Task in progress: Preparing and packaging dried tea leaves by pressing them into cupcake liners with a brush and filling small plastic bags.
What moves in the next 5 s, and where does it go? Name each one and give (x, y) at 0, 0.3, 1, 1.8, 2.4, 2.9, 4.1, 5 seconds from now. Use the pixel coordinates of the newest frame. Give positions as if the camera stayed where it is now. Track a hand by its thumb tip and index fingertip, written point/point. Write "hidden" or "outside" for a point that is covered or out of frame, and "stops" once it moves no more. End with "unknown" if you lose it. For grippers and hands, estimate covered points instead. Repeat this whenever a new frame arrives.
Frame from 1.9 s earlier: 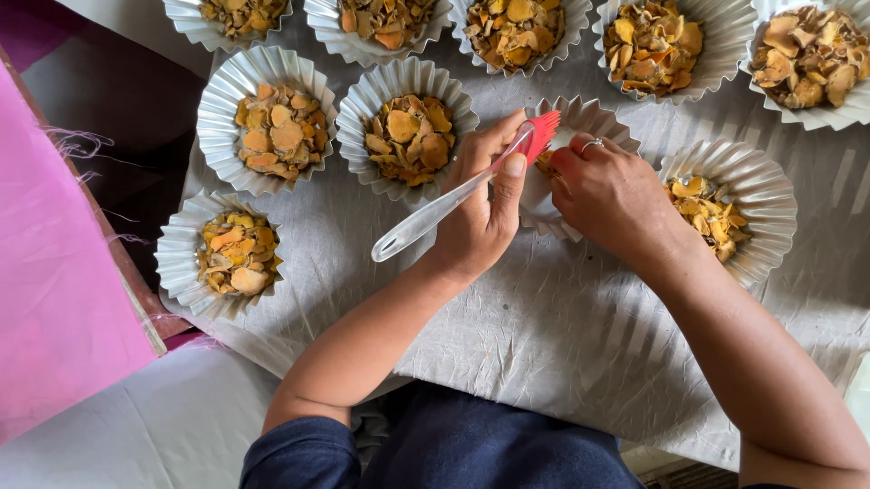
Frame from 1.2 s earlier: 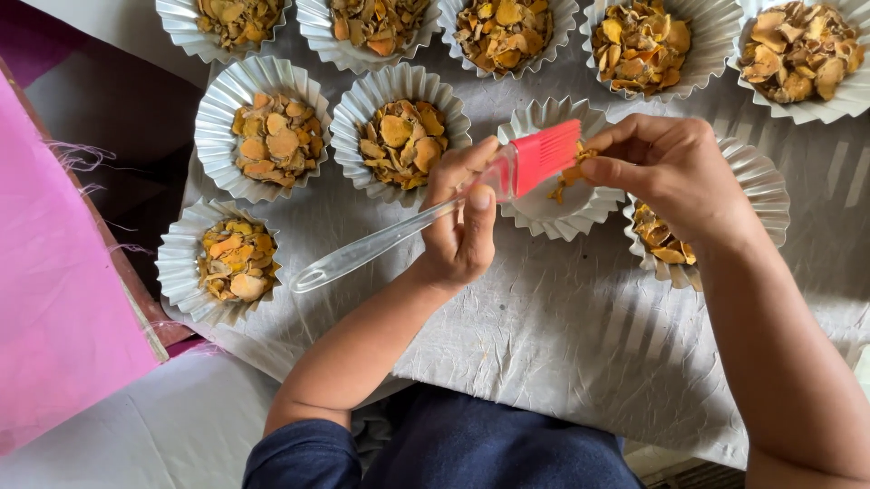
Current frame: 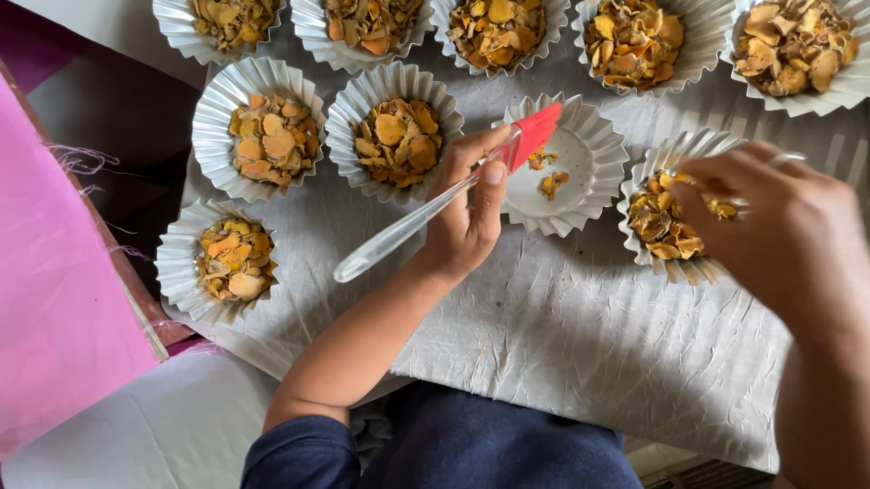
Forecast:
left hand: (492, 169)/(501, 128) (491, 163)/(498, 116) (485, 158)/(490, 110) (483, 158)/(485, 110) (503, 182)/(513, 137) (496, 172)/(506, 130) (491, 158)/(495, 113) (486, 158)/(490, 116)
right hand: (682, 183)/(683, 174) (549, 195)/(554, 175) (540, 175)/(523, 160) (539, 170)/(548, 179) (591, 145)/(583, 130) (714, 190)/(713, 183) (535, 158)/(549, 159) (531, 181)/(549, 181)

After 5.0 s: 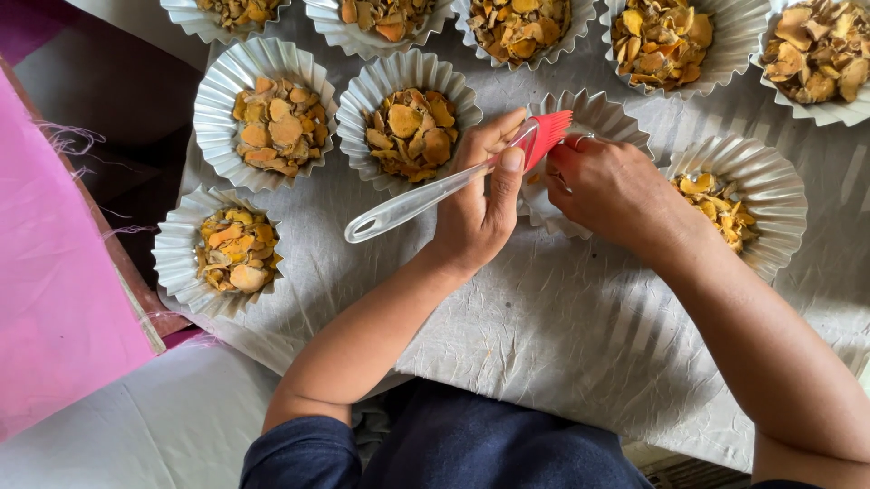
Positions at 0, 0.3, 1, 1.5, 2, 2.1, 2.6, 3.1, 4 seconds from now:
red silicone brush with clear handle: (465, 175) (468, 194) (472, 181) (471, 176) (469, 175) (468, 176) (479, 192) (469, 185) (462, 193)
left hand: (511, 155)/(517, 110) (517, 186)/(527, 136) (518, 165)/(527, 120) (518, 156)/(522, 110) (516, 154)/(520, 109) (516, 154)/(520, 109) (519, 181)/(529, 135) (515, 171)/(524, 128) (505, 178)/(513, 133)
right hand: (548, 179)/(566, 179) (603, 155)/(608, 135) (663, 171)/(658, 162) (551, 191)/(550, 190) (548, 176)/(548, 175) (547, 171)/(554, 172) (600, 151)/(600, 141) (683, 192)/(720, 171) (597, 149)/(598, 136)

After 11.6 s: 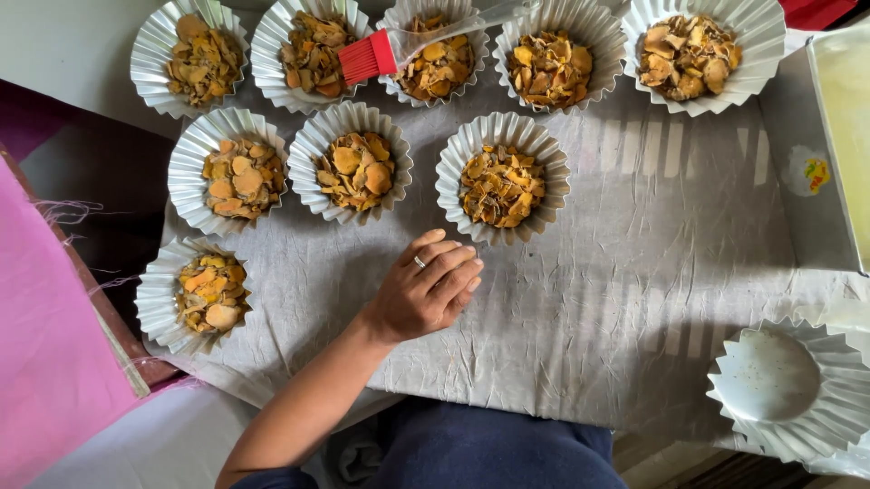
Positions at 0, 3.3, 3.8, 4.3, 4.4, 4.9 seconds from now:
fluted metal cup: (791, 390) (791, 390) (791, 390) (801, 385) (792, 381) (848, 401)
left hand: (477, 279)/(478, 265) (468, 270)/(473, 257) (467, 270)/(473, 258) (458, 271)/(464, 258) (457, 271)/(461, 259) (468, 274)/(473, 261)

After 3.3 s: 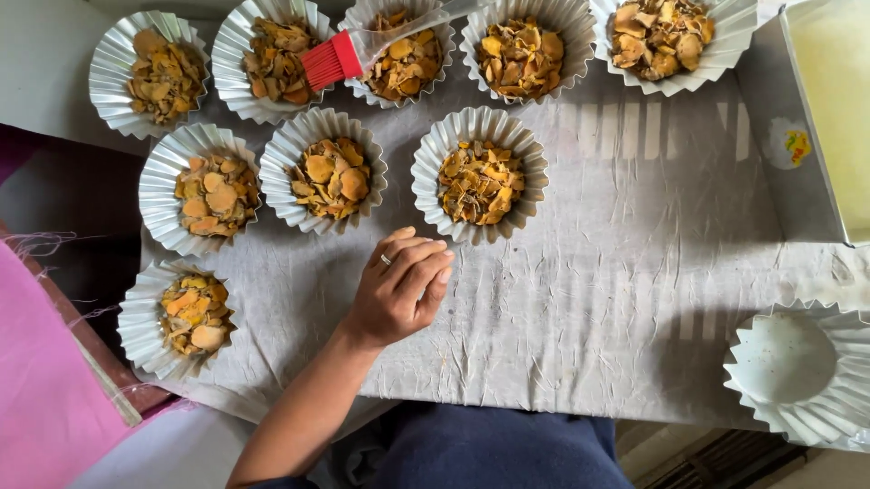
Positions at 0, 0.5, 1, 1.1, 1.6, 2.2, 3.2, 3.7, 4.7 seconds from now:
fluted metal cup: (805, 371) (805, 371) (791, 365) (783, 360) (842, 373) (778, 378) hidden hidden hidden
small clear plastic bag: hidden hidden hidden hidden hidden (577, 137) (497, 155) (517, 139) (530, 185)
left hand: (450, 270)/(454, 256) (449, 270)/(454, 257) (439, 271)/(445, 258) (438, 272)/(442, 259) (450, 273)/(454, 260) (455, 234)/(446, 180) (463, 153)/(463, 89) (451, 152)/(452, 138) (484, 221)/(480, 197)

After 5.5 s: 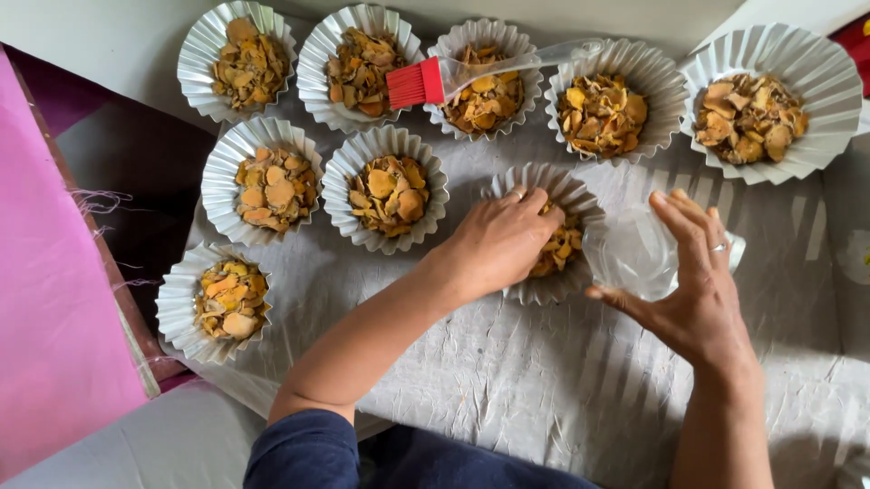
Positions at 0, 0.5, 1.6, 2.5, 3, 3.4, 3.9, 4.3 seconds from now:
small clear plastic bag: (652, 251) (668, 232) (622, 233) (609, 237) (656, 262) (637, 260) (627, 263) (622, 264)
bunch of dried yellow slices: (555, 224) (545, 226) (555, 230) (595, 240) (657, 263) (630, 266) (615, 266) (611, 268)
left hand: (517, 238)/(547, 223) (517, 238)/(529, 225) (571, 225)/(554, 208) (573, 238)/(594, 226) (523, 281)/(547, 224) (490, 263)/(523, 225) (512, 245)/(536, 234) (519, 240)/(519, 244)
right hand: (595, 302)/(653, 202) (604, 287)/(631, 183) (563, 285)/(594, 180) (564, 292)/(621, 185) (606, 298)/(691, 204) (586, 307)/(657, 212) (573, 307)/(637, 217) (560, 313)/(638, 217)

